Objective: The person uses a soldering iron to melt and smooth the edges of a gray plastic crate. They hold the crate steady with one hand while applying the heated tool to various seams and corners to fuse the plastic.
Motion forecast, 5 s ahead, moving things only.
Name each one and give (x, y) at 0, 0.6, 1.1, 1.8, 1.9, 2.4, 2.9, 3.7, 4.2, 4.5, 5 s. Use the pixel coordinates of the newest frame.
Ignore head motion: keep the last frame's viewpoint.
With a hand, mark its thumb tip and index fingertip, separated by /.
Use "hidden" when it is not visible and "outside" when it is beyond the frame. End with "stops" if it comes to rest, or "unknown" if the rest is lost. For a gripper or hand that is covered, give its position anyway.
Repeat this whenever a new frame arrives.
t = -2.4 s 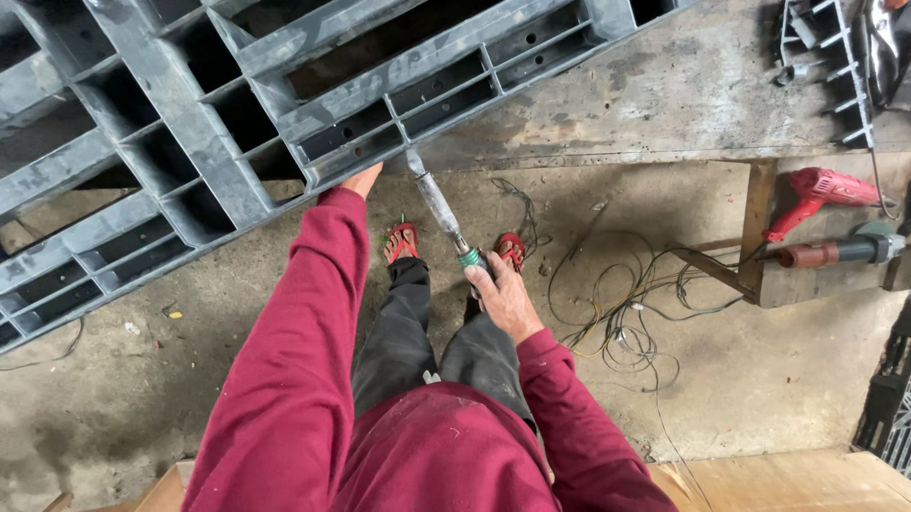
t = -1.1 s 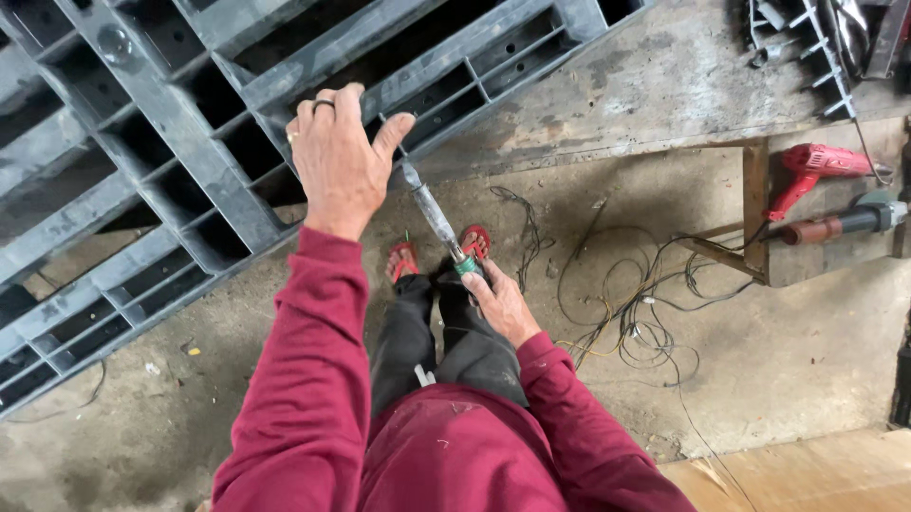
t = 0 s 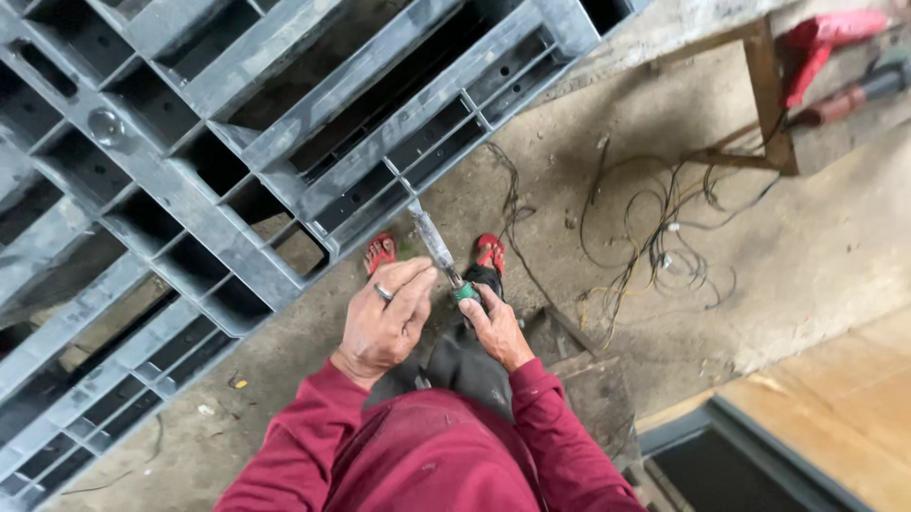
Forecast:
soldering iron with green and black handle: (450, 270) (467, 273) (469, 270) (469, 270) (470, 269) (466, 266) (462, 270) (427, 263) (424, 259) (427, 255) (438, 252)
left hand: (425, 283)/(428, 262) (376, 222)/(373, 215) (378, 228)/(374, 219) (379, 229)/(372, 217) (378, 228)/(371, 215) (376, 229)/(369, 217) (354, 259)/(328, 250) (320, 254)/(308, 226) (332, 269)/(315, 253) (444, 279)/(455, 272) (460, 278)/(470, 279)
right hand: (464, 301)/(466, 289) (488, 302)/(489, 298) (487, 299)/(487, 289) (487, 296)/(482, 289) (486, 293)/(479, 286) (484, 293)/(485, 285) (479, 297)/(482, 284) (445, 294)/(452, 262) (441, 290)/(449, 259) (456, 280)/(452, 254) (469, 249)/(462, 233)

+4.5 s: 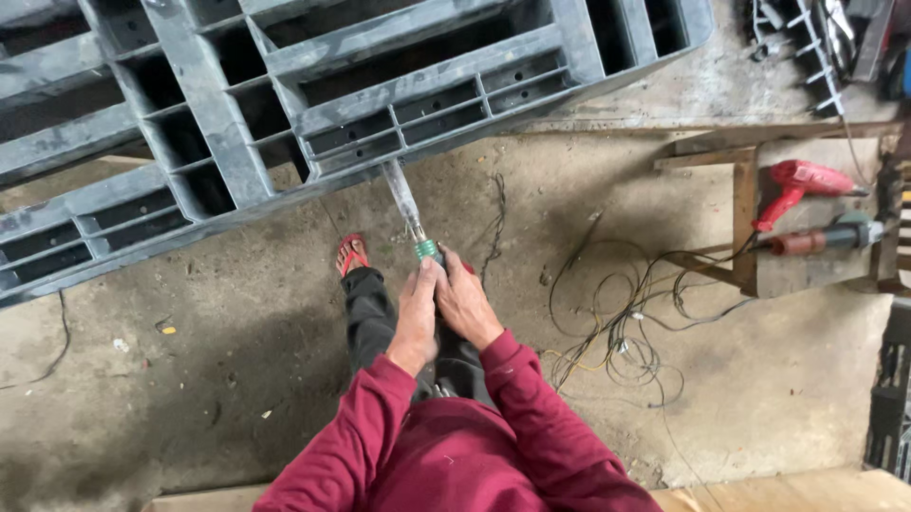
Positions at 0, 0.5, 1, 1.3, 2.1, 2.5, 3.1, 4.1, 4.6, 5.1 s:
soldering iron with green and black handle: (420, 235) (432, 233) (440, 249) (441, 252) (446, 249) (449, 244) (440, 241) (483, 278) (502, 295) (499, 280)
left hand: (431, 257)/(439, 260) (444, 263)/(452, 270) (462, 279)/(454, 286) (461, 278)/(461, 284) (466, 275)/(472, 280) (467, 270)/(476, 279) (455, 269)/(463, 279) (496, 284)/(491, 305) (520, 301)/(506, 313) (512, 283)/(501, 302)
right hand: (437, 267)/(440, 246) (469, 227)/(467, 212) (459, 179)/(445, 168) (453, 167)/(433, 157) (452, 171)/(437, 160) (457, 172)/(439, 161) (458, 170)/(439, 160) (485, 160)/(455, 152) (499, 159)/(471, 159) (507, 160)/(481, 159)

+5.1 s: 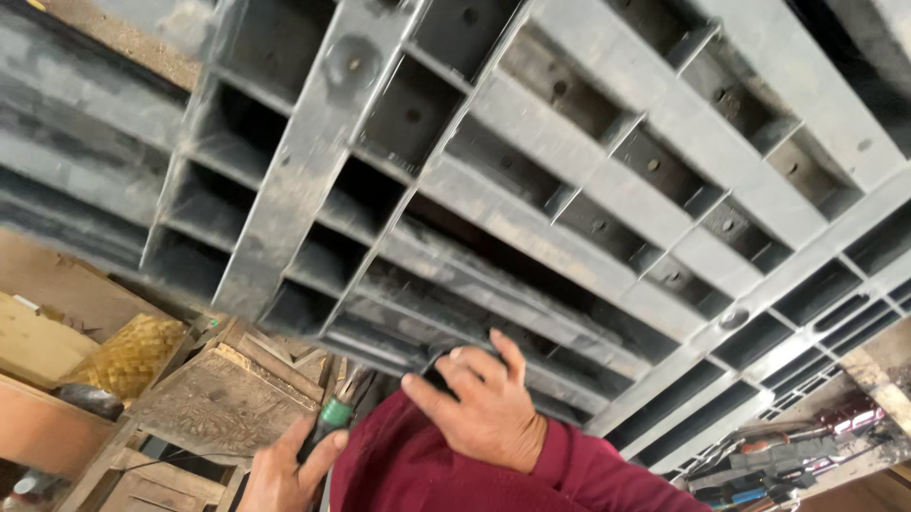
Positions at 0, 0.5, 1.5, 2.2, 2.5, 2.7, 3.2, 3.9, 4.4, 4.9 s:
soldering iron with green and black handle: (343, 398) (338, 362) (318, 372) (340, 348) (348, 347) (345, 347) (341, 349) (345, 339) (344, 341) (335, 345)
left hand: (342, 429)/(326, 413) (330, 403)/(327, 393) (308, 412)/(316, 408) (331, 386)/(333, 370) (344, 380)/(338, 372) (343, 385)/(339, 379) (338, 383)/(337, 381) (337, 379)/(339, 376) (338, 379)/(338, 379) (325, 382)/(328, 375)
right hand: (431, 398)/(409, 382) (401, 364)/(383, 350) (364, 353)/(371, 309) (375, 339)/(372, 302) (368, 340)/(361, 306) (359, 343)/(356, 304) (358, 338)/(361, 295) (360, 339)/(363, 299) (357, 345)/(358, 303) (366, 342)/(366, 305)

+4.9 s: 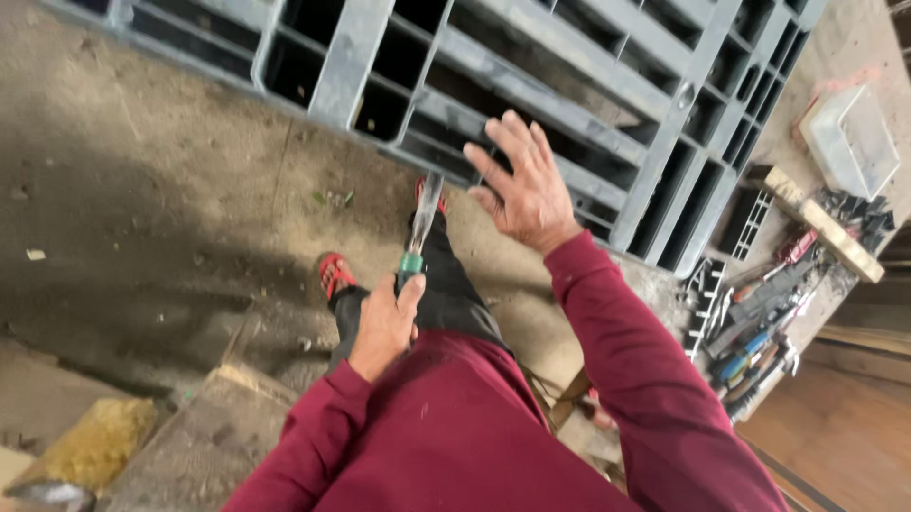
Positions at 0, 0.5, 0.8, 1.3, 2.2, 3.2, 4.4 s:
soldering iron with green and black handle: (416, 247) (409, 252) (412, 256) (413, 255) (414, 247) (409, 243) (435, 265)
left hand: (421, 275)/(408, 292) (414, 283)/(402, 301) (417, 287)/(404, 304) (419, 284)/(405, 302) (423, 274)/(404, 288) (417, 269)/(401, 282) (439, 308)/(437, 308)
right hand: (469, 189)/(468, 148) (469, 183)/(471, 142) (467, 181)/(468, 141) (465, 180)/(466, 141) (466, 183)/(467, 142) (465, 181)/(466, 141) (516, 220)/(513, 191)

